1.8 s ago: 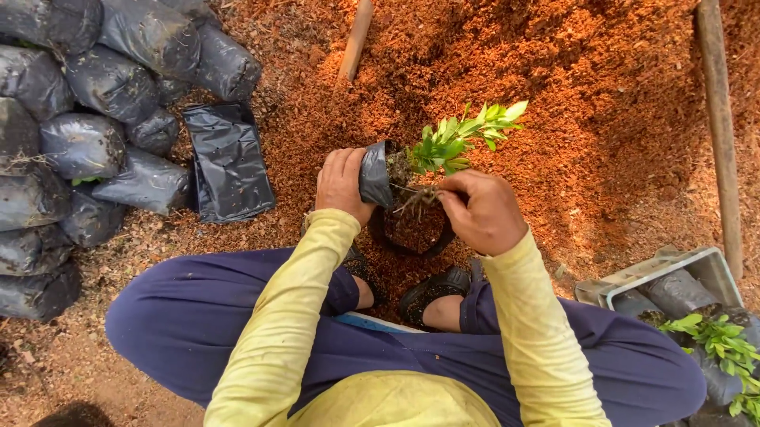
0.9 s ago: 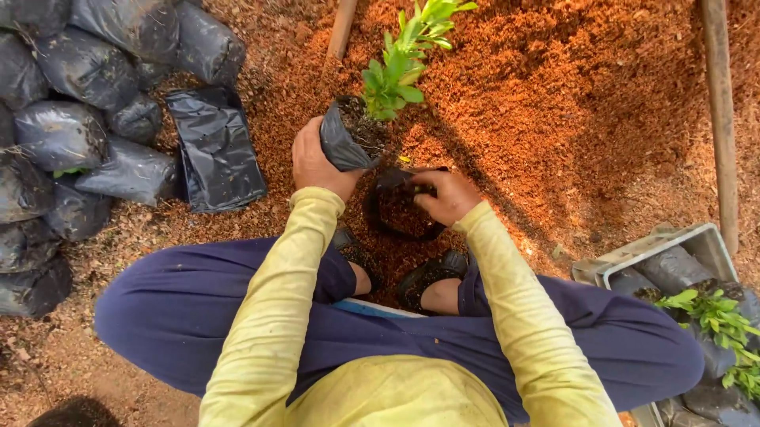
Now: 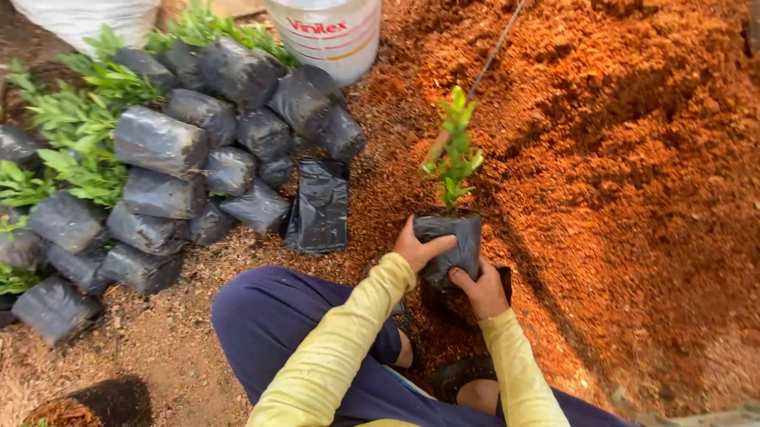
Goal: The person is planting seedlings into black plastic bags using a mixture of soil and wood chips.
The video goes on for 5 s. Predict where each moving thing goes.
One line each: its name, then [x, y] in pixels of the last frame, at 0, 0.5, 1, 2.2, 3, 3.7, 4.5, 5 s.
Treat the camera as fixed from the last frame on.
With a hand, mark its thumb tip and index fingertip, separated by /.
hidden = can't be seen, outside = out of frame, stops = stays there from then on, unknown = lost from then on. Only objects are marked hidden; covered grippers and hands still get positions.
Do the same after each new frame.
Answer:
green seedling with root ball: [452, 180] [449, 173] [464, 171] [523, 249] [547, 294] [547, 276] [531, 272] [542, 279]
small black plastic nursery bag: [450, 248] [443, 239] [445, 243] [462, 251] [484, 280] [503, 259] [412, 262] outside
left hand: [453, 241]/[429, 215] [451, 236]/[414, 207] [445, 236]/[434, 219] [464, 285]/[460, 220] [442, 269]/[447, 253] [467, 270]/[473, 250] [390, 223]/[386, 217] outside
right hand: [451, 271]/[456, 252] [441, 272]/[455, 244] [446, 273]/[454, 251] [489, 249]/[484, 231] [523, 272]/[503, 253] [524, 259]/[499, 244] [558, 280]/[535, 252] [560, 279]/[540, 253]

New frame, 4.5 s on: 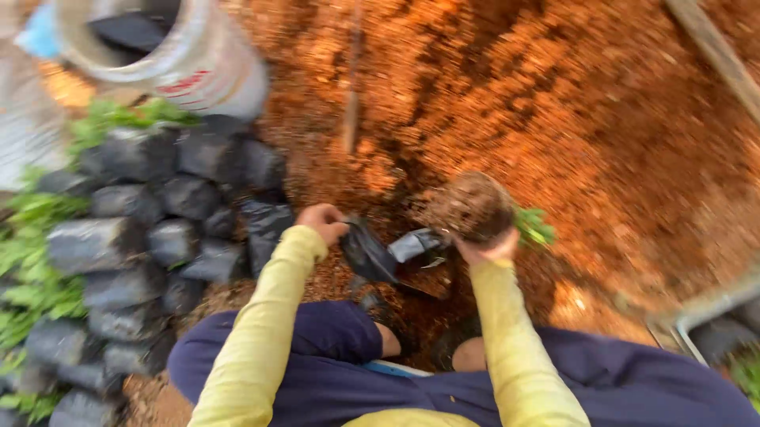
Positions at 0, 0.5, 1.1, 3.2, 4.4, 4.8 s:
green seedling with root ball: [493, 213] [495, 223] [508, 203] [496, 197] [467, 228] [465, 221]
small black plastic nursery bag: [378, 251] [152, 57] [93, 88] hidden hidden hidden
larger open black plastic planting bag: [422, 273] [422, 273] [422, 273] [422, 273] [424, 257] [432, 271]
left hand: [343, 225]/[338, 221] [110, 45]/[98, 46] [357, 212]/[351, 198] [294, 114]/[290, 114] [413, 263]/[418, 246] [407, 275]/[408, 241]
right hand: [519, 211]/[491, 192] [518, 209]/[492, 192] [542, 196]/[512, 176] [543, 189]/[512, 168] [504, 207]/[478, 198] [467, 218]/[458, 216]

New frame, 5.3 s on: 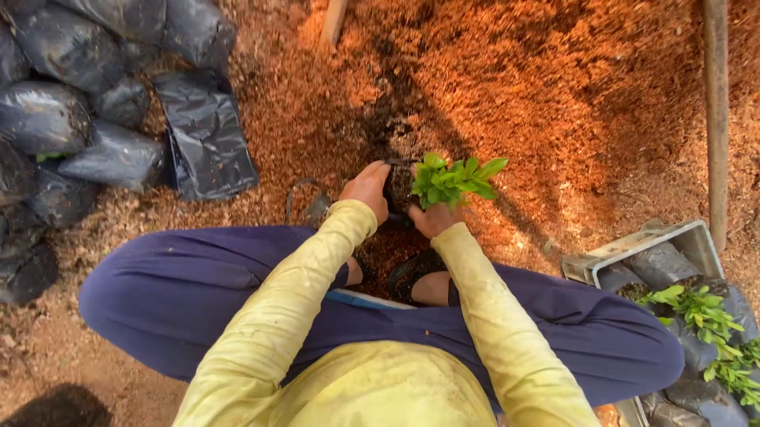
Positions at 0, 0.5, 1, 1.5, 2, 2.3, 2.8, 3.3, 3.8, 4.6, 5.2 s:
green seedling with root ball: [439, 184] [425, 195] [419, 191] [410, 196] [410, 196] [410, 196] [425, 221] [414, 190] [395, 205] [381, 185] [381, 179]
larger open black plastic planting bag: [401, 199] [404, 195] [394, 192] [398, 197] [395, 204] [400, 196] [399, 174] [398, 172] [396, 189] [379, 194] [377, 189]
left hand: [377, 196]/[385, 166] [396, 177]/[365, 156] [385, 180]/[359, 162] [385, 192]/[361, 167] [372, 202]/[359, 176] [375, 194]/[364, 168] [414, 214]/[425, 189] [388, 162]/[376, 142] [364, 167]/[355, 161] [353, 177]/[340, 161] [360, 189]/[338, 169]
right hand: [412, 208]/[414, 171] [430, 190]/[430, 183] [410, 198]/[407, 189] [454, 109]/[463, 85] outside [468, 81]/[495, 46] [439, 174]/[438, 139] [425, 174]/[423, 151] [431, 188]/[436, 180] [417, 184]/[414, 172] [420, 135]/[430, 115]

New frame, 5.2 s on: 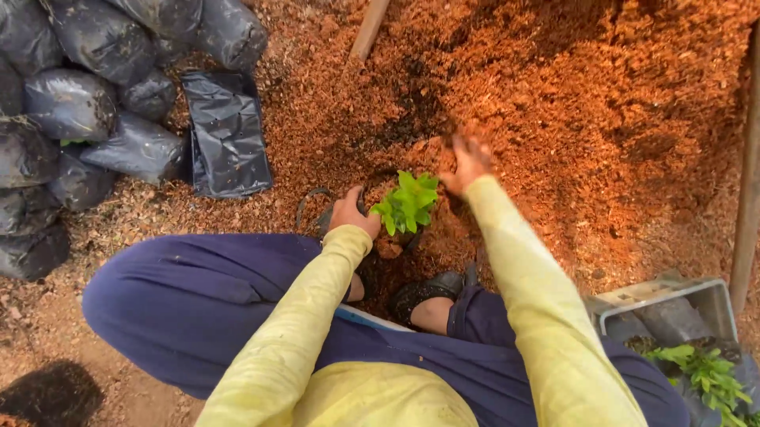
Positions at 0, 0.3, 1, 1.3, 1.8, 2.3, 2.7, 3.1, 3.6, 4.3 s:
larger open black plastic planting bag: [393, 213] [390, 215] [377, 226] [380, 237] [385, 221] [384, 230] stops
hand rake with wooden handle: [375, 12] [375, 12] outside outside [500, 140] [607, 95] [505, 173] [592, 26] [505, 110] [567, 50]
left hand: [377, 213]/[356, 190] [375, 214]/[358, 189] [370, 223]/[352, 197] [372, 228]/[351, 208] [373, 219]/[354, 197] stops
right hand: [441, 163]/[453, 143] [417, 164]/[416, 153] [345, 63]/[365, 65] [437, 42]/[440, 51] [474, 179]/[472, 188] [562, 148]/[557, 140] [479, 211]/[475, 208] [554, 95]/[575, 67] [485, 148]/[491, 139] [548, 80]/[558, 85]

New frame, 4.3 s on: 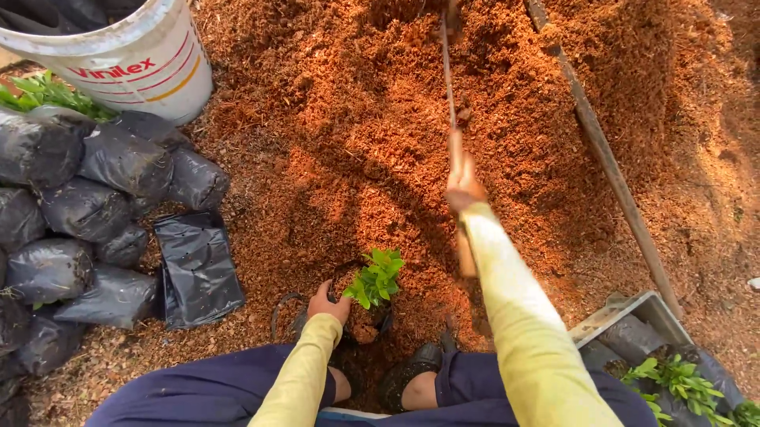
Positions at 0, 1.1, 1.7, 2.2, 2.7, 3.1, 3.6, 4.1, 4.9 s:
green seedling with root ball: [374, 280] [374, 280] [374, 280] [400, 327] [392, 318] stops
hand rake with wooden handle: [456, 139] [403, 165] [320, 159] [272, 193] stops
left hand: [349, 295]/[328, 282] [349, 292]/[329, 278] [353, 293]/[332, 281] [391, 293]/[391, 285] [364, 282]/[360, 276] [349, 283]/[340, 266] [342, 278]/[334, 265] [357, 291]/[354, 275] [349, 298]/[323, 294]
right hand: [454, 158]/[465, 159] [404, 191]/[410, 166] [371, 186]/[365, 165] [409, 264]/[411, 235] [378, 272]/[378, 267] [391, 255]/[390, 241] [387, 295]/[376, 276] [407, 270]/[420, 238] [376, 314]/[376, 294]

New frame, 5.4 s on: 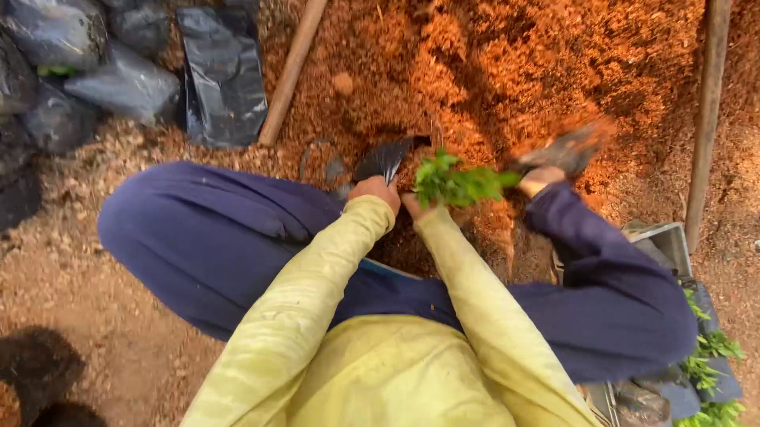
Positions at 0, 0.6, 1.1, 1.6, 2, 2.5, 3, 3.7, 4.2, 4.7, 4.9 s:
green seedling with root ball: [446, 181] [430, 169] [463, 213] stops
larger open black plastic planting bag: [394, 170] [405, 181] [424, 187] [436, 196] [430, 187] [434, 179] [383, 191] [412, 194] [418, 193] [420, 183] [420, 174]
left hand: [394, 176]/[378, 189] [382, 180]/[356, 168] [392, 177]/[387, 152] [427, 185]/[420, 174] [418, 153]/[417, 149] [412, 166]/[399, 148] [371, 166]/[359, 156] [391, 164]/[392, 159] [392, 170]/[398, 148] [403, 165]/[407, 152] [396, 158]/[395, 148]
right hand: [397, 184]/[399, 173] [421, 185]/[420, 169] [451, 196]/[476, 159] [429, 181]/[428, 158] [423, 185]/[423, 175] [473, 172]/[479, 158] [469, 193]/[463, 194] [431, 209]/[434, 187] [433, 165]/[396, 130] [433, 194]/[429, 171] [440, 193]/[449, 158]

